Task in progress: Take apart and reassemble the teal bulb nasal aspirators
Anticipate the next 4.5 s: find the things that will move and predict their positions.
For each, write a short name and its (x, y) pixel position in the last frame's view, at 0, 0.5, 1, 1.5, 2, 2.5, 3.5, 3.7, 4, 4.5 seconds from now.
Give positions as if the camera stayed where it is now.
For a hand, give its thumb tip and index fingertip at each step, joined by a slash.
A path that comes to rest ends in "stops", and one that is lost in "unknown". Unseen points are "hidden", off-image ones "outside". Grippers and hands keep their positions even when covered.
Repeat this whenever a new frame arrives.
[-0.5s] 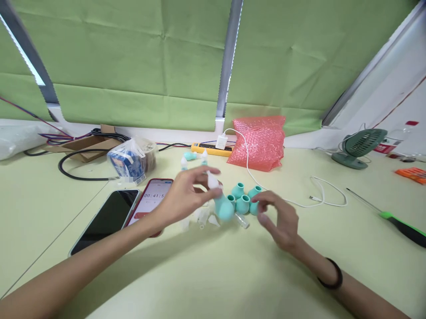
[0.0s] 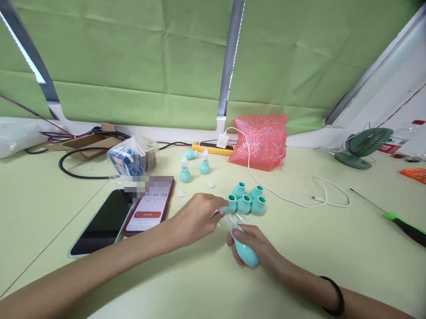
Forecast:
white aspirator nozzle tip: (222, 211) (204, 205) (189, 200) stops
clear plastic aspirator collar: (232, 223) (228, 226) (232, 231) (228, 234) (225, 237) (225, 235) (225, 232) (225, 232) (226, 234) (223, 236)
left hand: (226, 212)/(229, 213) (210, 200)/(211, 193) (227, 226)/(226, 228) (217, 230)/(213, 239) (221, 232)/(229, 232) (210, 229)/(206, 242) (222, 226)/(225, 226) (223, 230)/(226, 227) (225, 228)/(225, 234) (197, 195)/(203, 200)
right hand: (232, 228)/(232, 247) (234, 237)/(233, 240) (233, 236)/(243, 241) (233, 234)/(242, 245) (232, 237)/(240, 247) (229, 238)/(239, 248) (234, 227)/(242, 239) (233, 226)/(241, 237) (233, 228)/(243, 239) (230, 237)/(236, 243)

